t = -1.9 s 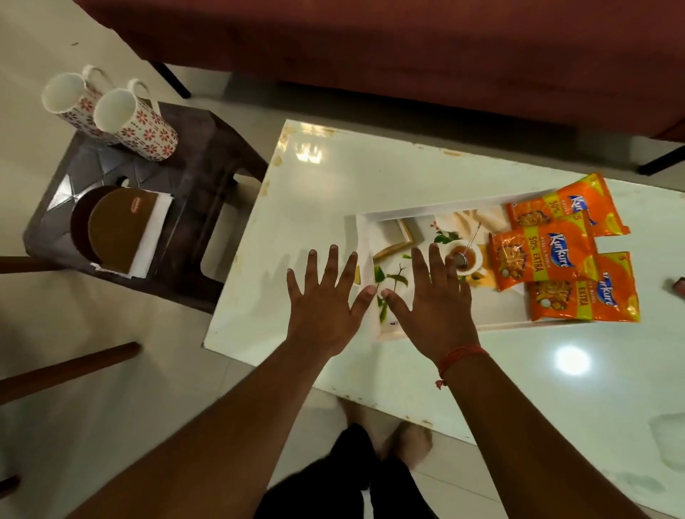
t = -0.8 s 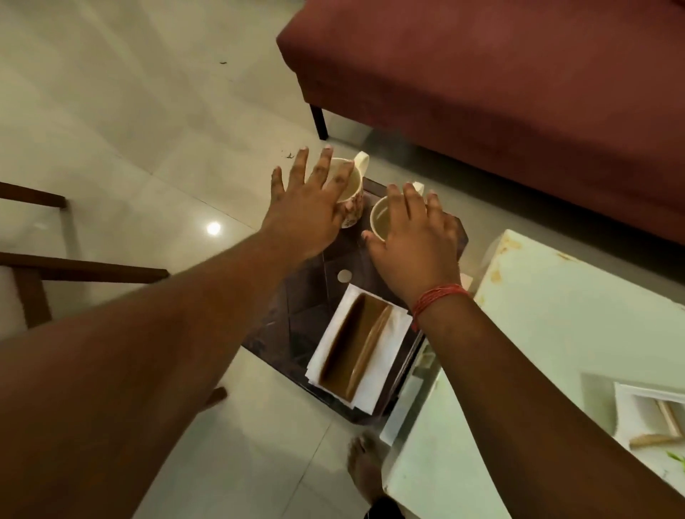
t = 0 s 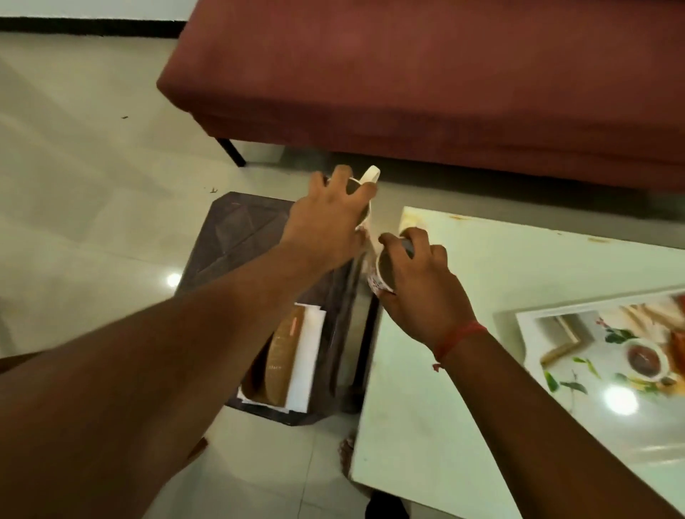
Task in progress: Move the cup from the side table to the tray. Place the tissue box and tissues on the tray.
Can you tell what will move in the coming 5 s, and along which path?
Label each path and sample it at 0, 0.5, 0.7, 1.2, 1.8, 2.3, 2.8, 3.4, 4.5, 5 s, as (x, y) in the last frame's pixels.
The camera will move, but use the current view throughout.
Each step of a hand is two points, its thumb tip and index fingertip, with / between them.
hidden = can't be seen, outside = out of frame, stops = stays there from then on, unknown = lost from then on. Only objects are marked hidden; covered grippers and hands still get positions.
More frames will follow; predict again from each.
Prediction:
white floral mug: (358, 203) (615, 305) (669, 326) (666, 325) (651, 323) (647, 324) stops
white floral mug: (387, 268) (620, 372) (668, 392) (657, 393) (645, 389) (641, 390) (643, 393) (674, 393) stops
brown wooden tissue holder: (275, 358) (275, 358) (275, 358) (275, 358) (275, 358) (275, 358) (275, 358) (275, 358) (272, 342) (427, 359)
left hand: (363, 234)/(370, 184) (638, 347)/(653, 298) outside (680, 361)/outside (678, 358)/outside (679, 359)/outside outside (626, 383)/(600, 327) (232, 342)/(248, 337) (416, 371)/(437, 362)
right hand: (379, 291)/(384, 238) (638, 417)/(649, 349) outside outside (680, 420)/outside (682, 419)/outside (682, 425)/outside (657, 429)/outside (238, 365)/(269, 320) (420, 396)/(430, 349)

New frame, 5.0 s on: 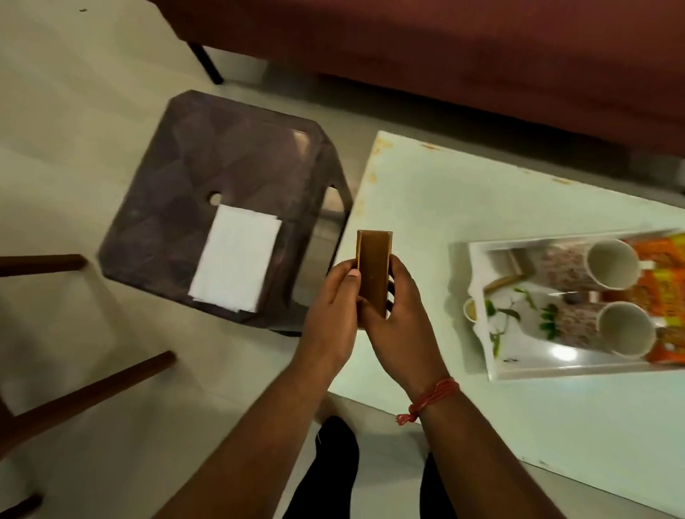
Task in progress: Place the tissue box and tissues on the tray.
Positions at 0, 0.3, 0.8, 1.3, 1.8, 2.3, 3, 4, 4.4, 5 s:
brown wooden tissue holder: (374, 270) (491, 297) (535, 300) (519, 300) stops
stack of white tissues: (236, 258) (236, 258) (236, 258) (236, 258) (236, 258) (241, 252) (290, 291) (554, 320) (546, 299) (524, 292)
left hand: (355, 269)/(375, 261) (479, 298)/(509, 296) (539, 295)/(567, 293) (518, 298)/(537, 295) (359, 275)/(366, 262) (219, 268)/(212, 248) (278, 301)/(257, 295) (549, 319)/(538, 301) (550, 327)/(560, 304) (515, 288)/(520, 290)
right hand: (356, 292)/(373, 252) (482, 324)/(487, 285) (538, 327)/(540, 293) (535, 328)/(549, 289) (380, 326)/(398, 279) (258, 272)/(280, 246) (303, 301)/(296, 281) (589, 330)/(579, 302) (566, 333)/(555, 304) (541, 336)/(533, 300)

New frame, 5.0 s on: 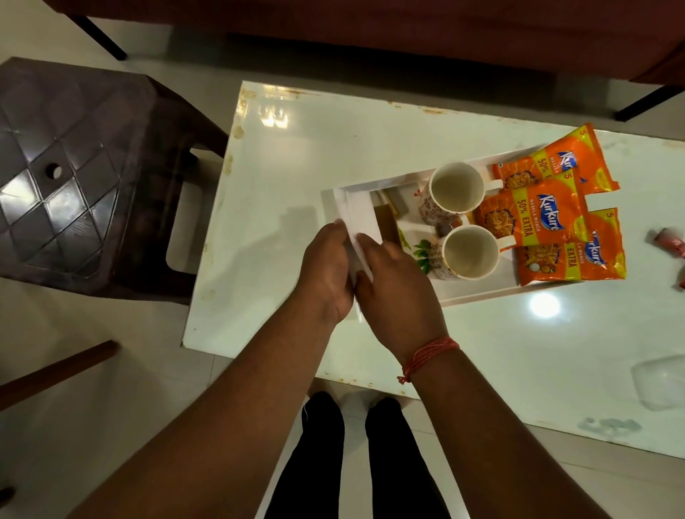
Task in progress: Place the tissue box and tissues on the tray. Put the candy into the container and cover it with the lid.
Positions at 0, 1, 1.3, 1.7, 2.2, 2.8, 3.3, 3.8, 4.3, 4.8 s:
stack of white tissues: (359, 227) (381, 243) (386, 252) (385, 250) (384, 243) stops
white printed serving tray: (462, 230) (462, 230) (462, 230) (462, 230) (462, 230) (462, 230) (462, 230) (445, 233) (447, 231) (459, 230)
left hand: (344, 223)/(361, 227) (372, 204)/(370, 167) (383, 203)/(391, 185) (378, 205)/(385, 188) (364, 201)/(344, 182) (420, 257)/(378, 213) (404, 224)/(360, 201) (358, 210)/(329, 222) (333, 210)/(335, 235) (344, 192)/(352, 222)
right hand: (363, 268)/(356, 232) (391, 274)/(387, 276) (395, 281)/(389, 282) (394, 282)/(390, 281) (412, 290)/(421, 289) (443, 274)/(485, 221) (595, 214)/(644, 172) (600, 165)/(632, 166) (611, 147)/(611, 168) (652, 150)/(606, 185)

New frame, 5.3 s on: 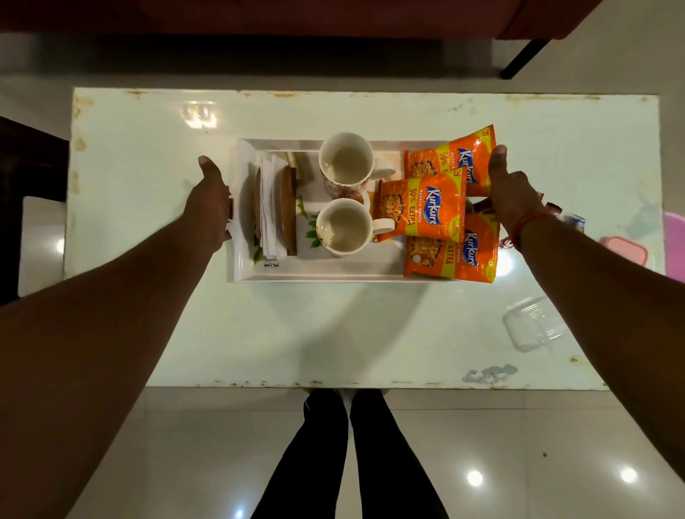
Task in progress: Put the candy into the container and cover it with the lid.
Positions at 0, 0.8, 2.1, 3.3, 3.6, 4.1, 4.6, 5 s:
dark red wrapped candy: (552, 209) (552, 209) (552, 209) (552, 209) (552, 209) (553, 223) (572, 255) (592, 322)
blue and gold wrapped candy: (576, 224) (576, 224) (576, 224) (584, 318) (574, 320) (569, 324) stops
left hand: (206, 154)/(238, 190) (205, 158)/(234, 192) (553, 225)/(599, 190) (575, 327)/(568, 308) (578, 340)/(571, 317) (588, 308)/(555, 268) (590, 321)/(561, 271) (600, 328)/(569, 277)
right hand: (502, 138)/(493, 178) (501, 146)/(511, 178) (596, 252)/(611, 215) (605, 326)/(604, 313) (607, 326)/(610, 304) (561, 237)/(569, 208) (581, 261)/(569, 240) (597, 324)/(608, 289)

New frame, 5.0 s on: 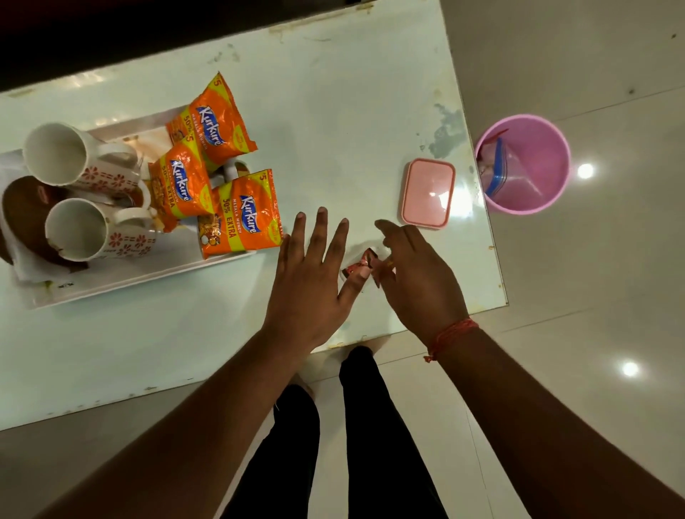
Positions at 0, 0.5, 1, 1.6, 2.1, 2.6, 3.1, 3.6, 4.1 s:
pink container lid: (428, 194) (397, 167) (399, 184) (382, 267) (388, 275) (384, 273) (383, 270) (332, 163) (314, 145)
clear plastic container: (366, 274) (366, 274) (366, 274) (366, 274) (383, 282) (380, 279) (381, 276) (334, 171) (317, 153)
left hand: (366, 266)/(341, 218) (380, 240)/(356, 195) (351, 209)/(353, 194) (364, 239)/(371, 225) (368, 245)/(375, 230) (355, 263)/(385, 228) (357, 263)/(381, 228) (320, 197)/(311, 158) (306, 190)/(296, 142)
right hand: (378, 261)/(380, 221) (382, 185)/(406, 152) (392, 185)/(411, 158) (400, 281)/(402, 271) (402, 288)/(411, 280) (392, 285)/(424, 258) (397, 277)/(419, 253) (365, 179)/(359, 155) (352, 163)/(340, 140)

